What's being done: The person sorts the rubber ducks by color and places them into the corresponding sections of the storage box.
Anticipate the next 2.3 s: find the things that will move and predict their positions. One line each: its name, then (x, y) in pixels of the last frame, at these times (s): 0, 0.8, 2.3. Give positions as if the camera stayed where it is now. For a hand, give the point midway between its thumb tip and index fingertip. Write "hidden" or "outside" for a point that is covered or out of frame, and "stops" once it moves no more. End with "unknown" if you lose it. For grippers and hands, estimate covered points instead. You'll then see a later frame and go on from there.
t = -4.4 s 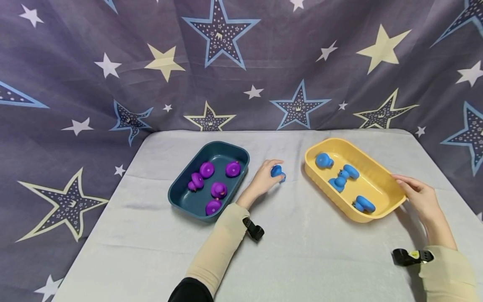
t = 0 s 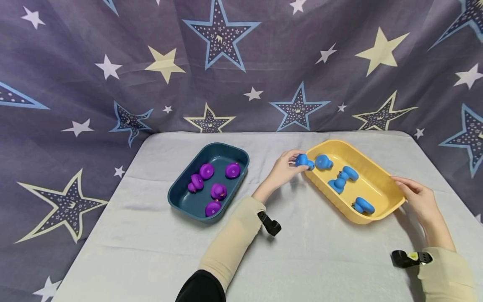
blue rubber duck: (303, 162) (317, 161) (319, 166)
left hand: (301, 160) (313, 159) (318, 161)

